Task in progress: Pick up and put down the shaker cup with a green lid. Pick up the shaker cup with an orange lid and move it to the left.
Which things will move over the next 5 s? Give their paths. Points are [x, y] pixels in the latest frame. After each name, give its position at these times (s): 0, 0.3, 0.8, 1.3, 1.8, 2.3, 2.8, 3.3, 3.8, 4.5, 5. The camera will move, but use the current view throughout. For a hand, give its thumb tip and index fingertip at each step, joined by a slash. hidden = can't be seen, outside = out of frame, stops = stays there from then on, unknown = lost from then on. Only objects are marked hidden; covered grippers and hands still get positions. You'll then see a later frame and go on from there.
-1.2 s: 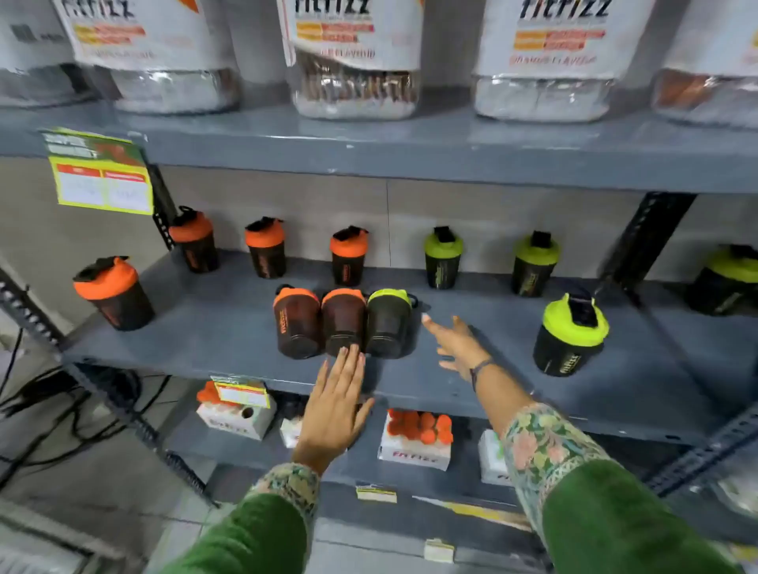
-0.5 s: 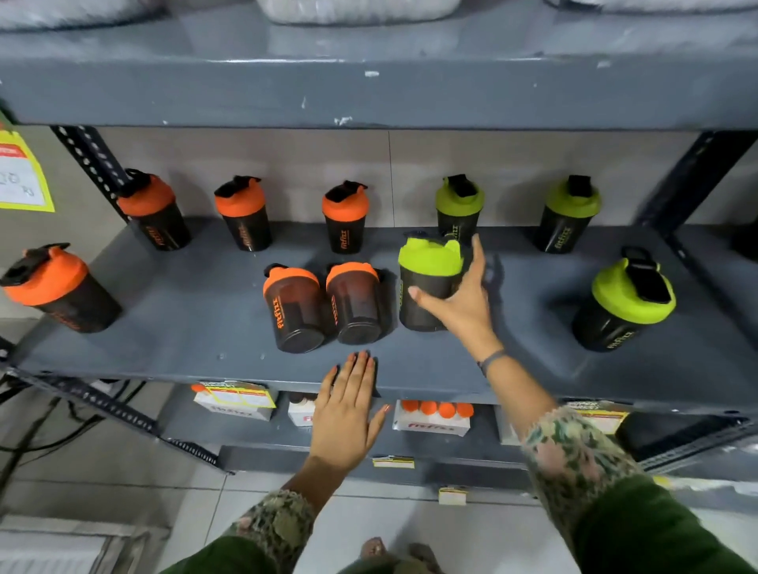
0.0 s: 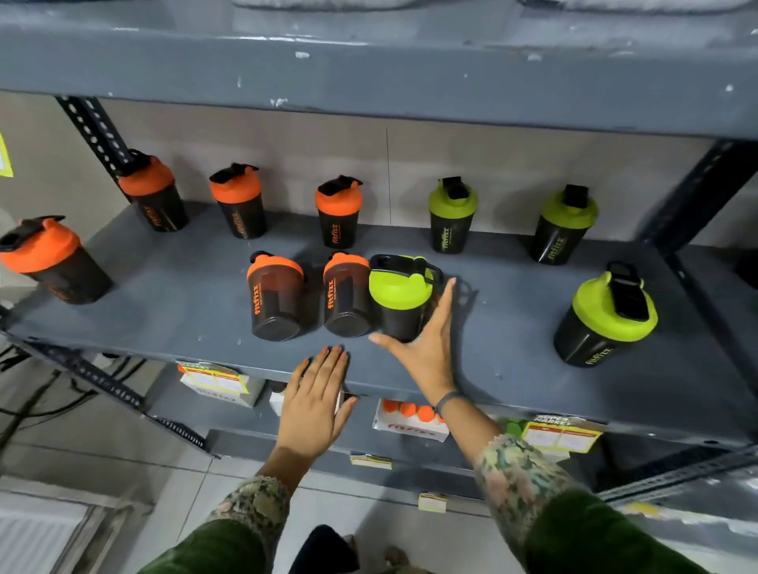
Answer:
shaker cup with green lid: [402, 297] [414, 303] [483, 328] [465, 298] stops
shaker cup with orange lid: [347, 293] [347, 293] [347, 293] [347, 293] [347, 293] [346, 282] [374, 282] [379, 288] [360, 293] [206, 256] [186, 280]
left hand: [353, 385]/[341, 356] [351, 383]/[339, 357] [352, 385]/[340, 355] [349, 391]/[339, 356] [352, 384]/[340, 358] [350, 389]/[340, 358] [350, 389]/[341, 356] [351, 389]/[340, 356] [349, 388]/[338, 362] [154, 315]/[150, 294] [157, 316]/[160, 292]
right hand: [369, 333]/[451, 276] [399, 327]/[424, 302] [488, 338]/[456, 328] [450, 332]/[469, 286] [410, 363]/[428, 354] [323, 274]/[351, 277] [354, 317]/[385, 276] [354, 315]/[373, 291] [361, 310]/[348, 316] [176, 300]/[211, 261] [188, 291]/[223, 268]

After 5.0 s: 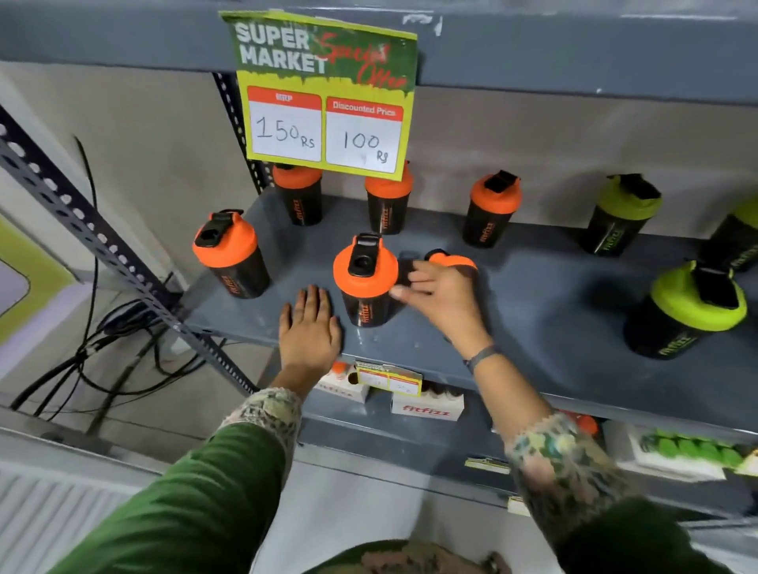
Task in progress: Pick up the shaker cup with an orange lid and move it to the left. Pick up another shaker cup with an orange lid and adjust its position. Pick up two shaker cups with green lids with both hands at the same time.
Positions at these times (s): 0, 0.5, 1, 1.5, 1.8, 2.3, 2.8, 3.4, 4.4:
shaker cup with orange lid: [455, 266] [457, 274] [469, 291] [475, 316] [523, 352] [553, 313] [504, 292] [496, 298] [496, 298]
left hand: [332, 315]/[320, 290] [332, 314]/[322, 286] [333, 313]/[321, 287] [333, 314]/[321, 287] [334, 314]/[322, 287] [369, 332]/[341, 294] [378, 315]/[353, 275] [388, 330]/[345, 308] [712, 357]/[619, 286]
right hand: [388, 294]/[407, 269] [437, 277]/[451, 283] [440, 334]/[479, 289] [450, 354]/[470, 322] [520, 384]/[498, 366] [514, 359]/[535, 309] [485, 338]/[509, 290] [512, 347]/[540, 312] outside

